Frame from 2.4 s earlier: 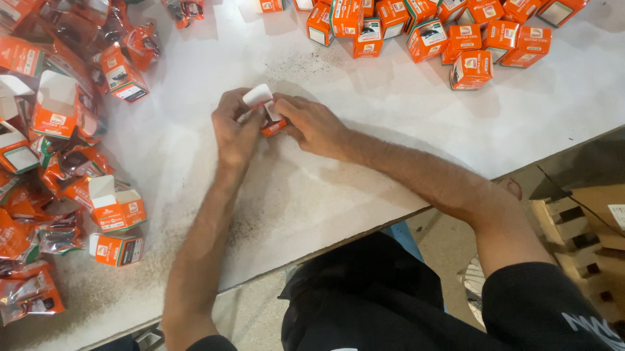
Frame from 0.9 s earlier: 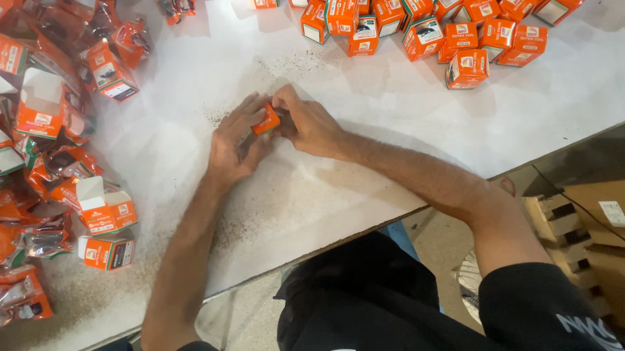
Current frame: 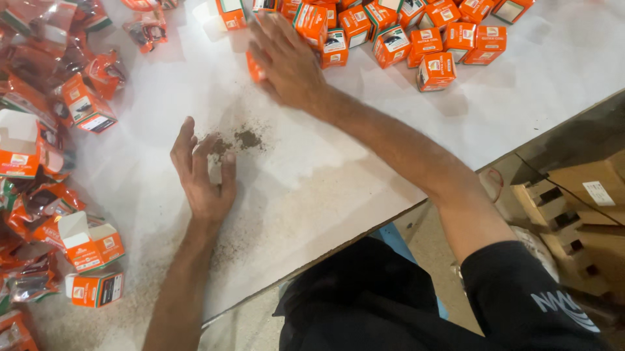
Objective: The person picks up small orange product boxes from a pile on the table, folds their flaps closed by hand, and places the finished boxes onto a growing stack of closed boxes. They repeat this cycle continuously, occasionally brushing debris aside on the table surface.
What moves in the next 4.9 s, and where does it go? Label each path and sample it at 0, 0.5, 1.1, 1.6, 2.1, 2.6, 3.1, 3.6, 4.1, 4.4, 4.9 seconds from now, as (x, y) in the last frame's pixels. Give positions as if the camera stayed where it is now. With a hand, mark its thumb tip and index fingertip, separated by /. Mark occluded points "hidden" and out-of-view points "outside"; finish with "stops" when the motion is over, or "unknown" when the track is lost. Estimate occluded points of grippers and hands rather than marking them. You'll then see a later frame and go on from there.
small orange product box: (231, 14) (231, 14) (251, 41) (249, 66) (262, 121) (258, 126) (248, 125) (248, 124) (249, 126) (253, 126) (261, 104)
orange and green plastic packet: hidden hidden outside (214, 26) (239, 138) (249, 124) (245, 123) (246, 123) hidden hidden hidden
left hand: (230, 155)/(215, 134) (233, 153)/(211, 132) outside (216, 31)/outside (241, 145)/(227, 132) (243, 125)/(242, 108) (244, 116)/(242, 113) (237, 121)/(242, 123) (246, 121)/(244, 110) (254, 136)/(248, 120) (235, 164)/(219, 138)

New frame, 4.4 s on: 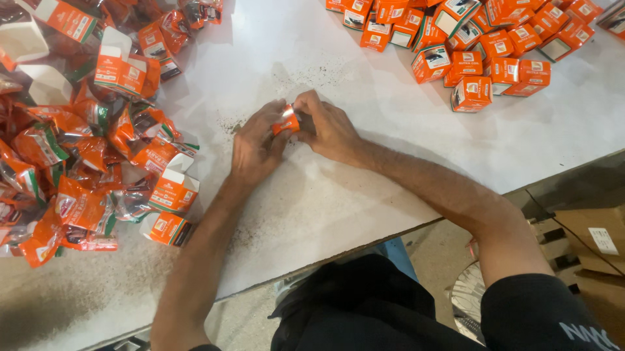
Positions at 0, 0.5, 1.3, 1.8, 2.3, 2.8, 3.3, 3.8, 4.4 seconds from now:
small orange product box: (287, 122) (297, 102) (348, 36) stops
small orange product box: (174, 191) (174, 191) (277, 133) (301, 125) (293, 125) (280, 123) stops
orange and green plastic packet: (160, 156) (160, 156) (161, 141) (281, 132) (285, 123) (276, 120) hidden hidden hidden
left hand: (285, 132)/(282, 115) (262, 155)/(253, 128) (198, 152)/(166, 119) (268, 147)/(269, 134) (277, 122)/(276, 114) (276, 115)/(272, 117) (275, 127)/(274, 115) (280, 142)/(281, 129) (279, 150)/(279, 131)
right hand: (292, 137)/(300, 106) (311, 117)/(302, 94) (284, 152)/(281, 118) (293, 145)/(289, 118) (290, 149)/(285, 110) (290, 149)/(284, 118) (290, 147)/(289, 125) (288, 144)/(291, 116) (295, 137)/(283, 123)

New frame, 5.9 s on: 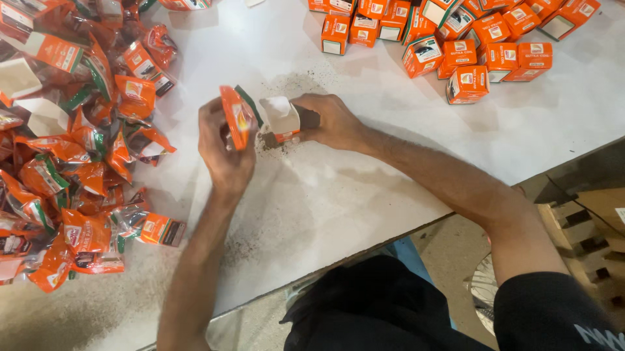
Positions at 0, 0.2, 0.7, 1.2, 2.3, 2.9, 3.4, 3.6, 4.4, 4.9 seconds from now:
small orange product box: (286, 122) (295, 130) (286, 130) (276, 132) (281, 129) (280, 129) (325, 51) (336, 51) stops
small orange product box: (161, 230) (161, 230) (161, 230) (161, 230) (161, 230) (161, 230) (160, 229) (187, 202) (264, 150) (271, 141)
orange and green plastic packet: (239, 116) (276, 131) (278, 129) (271, 129) hidden hidden hidden hidden hidden hidden
orange and green plastic packet: (130, 214) (130, 214) (130, 214) (130, 214) (130, 214) (130, 214) (125, 217) (151, 194) (190, 151) (268, 149)
left hand: (258, 121)/(243, 111) (286, 138)/(271, 131) (272, 129)/(260, 116) (269, 133)/(273, 121) (284, 145)/(277, 137) (277, 147)/(276, 137) (199, 214)/(152, 195) (221, 201)/(193, 181) (197, 159)/(184, 141) (284, 165)/(270, 144)
right hand: (295, 143)/(287, 105) (289, 151)/(280, 117) (285, 153)/(278, 117) (291, 149)/(279, 125) (286, 146)/(291, 115) (291, 146)/(285, 137) (309, 93)/(306, 57) (269, 169)/(259, 130) (281, 166)/(269, 133) (286, 160)/(269, 130)

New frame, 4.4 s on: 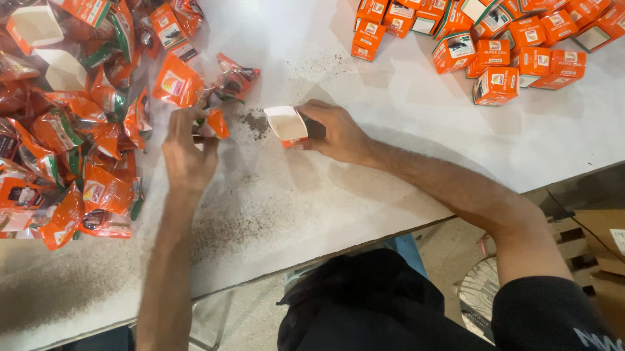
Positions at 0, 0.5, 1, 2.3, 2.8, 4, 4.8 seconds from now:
small orange product box: (292, 128) (297, 121) (286, 123) (296, 119) (292, 108) (395, 33) (395, 33)
small orange product box: hidden hidden hidden hidden hidden (303, 87) (303, 112)
orange and green plastic packet: (210, 124) (291, 129) (287, 126) hidden hidden hidden hidden
orange and green plastic packet: (234, 78) (234, 78) (234, 78) (234, 78) (234, 78) (243, 68) (294, 109)
left hand: (213, 134)/(203, 113) (301, 149)/(291, 125) (284, 119)/(272, 104) (290, 133)/(287, 123) (288, 131)/(286, 117) (258, 75)/(240, 57) (294, 119)/(292, 108)
right hand: (298, 150)/(290, 114) (303, 145)/(289, 111) (298, 147)/(292, 109) (299, 137)/(307, 110) (301, 122)/(292, 86) (305, 104)/(311, 59) (298, 134)/(294, 95)

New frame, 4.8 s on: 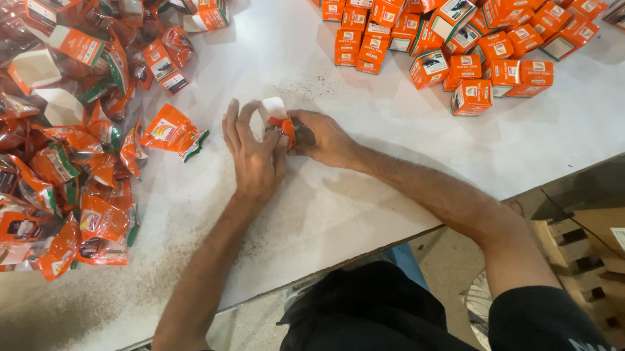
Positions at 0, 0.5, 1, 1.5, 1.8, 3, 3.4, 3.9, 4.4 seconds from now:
small orange product box: (291, 132) (281, 135) (278, 132) (278, 134) (282, 137) (313, 77) stops
small orange product box: (33, 70) (33, 70) (33, 70) (33, 70) (33, 70) (31, 65) (257, 133) (280, 136) (289, 135)
orange and green plastic packet: (174, 132) (174, 132) (174, 132) (174, 132) (174, 132) (174, 132) (174, 132) (201, 136) (275, 132)
left hand: (282, 139)/(280, 129) (275, 128)/(277, 120) (277, 130)/(270, 130) (262, 131)/(272, 129) (272, 133)/(276, 122) (38, 77)/(21, 48) (264, 141)/(252, 119) (216, 144)/(208, 125) (275, 148)/(276, 123)
right hand: (287, 153)/(281, 116) (289, 156)/(282, 117) (289, 153)/(289, 108) (295, 151)/(283, 130) (296, 150)/(288, 131) (294, 124)/(297, 87) (279, 170)/(273, 112) (282, 154)/(277, 119) (287, 154)/(280, 119)

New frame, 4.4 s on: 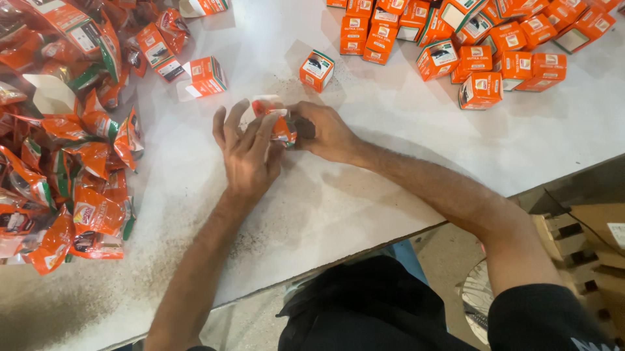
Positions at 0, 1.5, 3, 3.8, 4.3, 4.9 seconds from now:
small orange product box: (291, 127) (276, 127) (284, 135) (333, 42) stops
small orange product box: (206, 77) (206, 77) (206, 77) (205, 75) (268, 87) (286, 113)
small orange product box: (159, 53) (159, 53) (159, 53) (159, 53) (147, 45) (155, 121)
orange and green plastic packet: (174, 29) (174, 29) (174, 29) (174, 29) (206, 72) (246, 125)
left hand: (276, 140)/(277, 115) (261, 120)/(269, 118) (281, 148)/(276, 133) (228, 79)/(198, 59) (192, 37)/outside (260, 127)/(239, 116)
right hand: (289, 147)/(281, 110) (288, 146)/(279, 127) (285, 151)/(285, 119) (323, 62)/(334, 18) (278, 127)/(284, 86) (288, 143)/(283, 111)

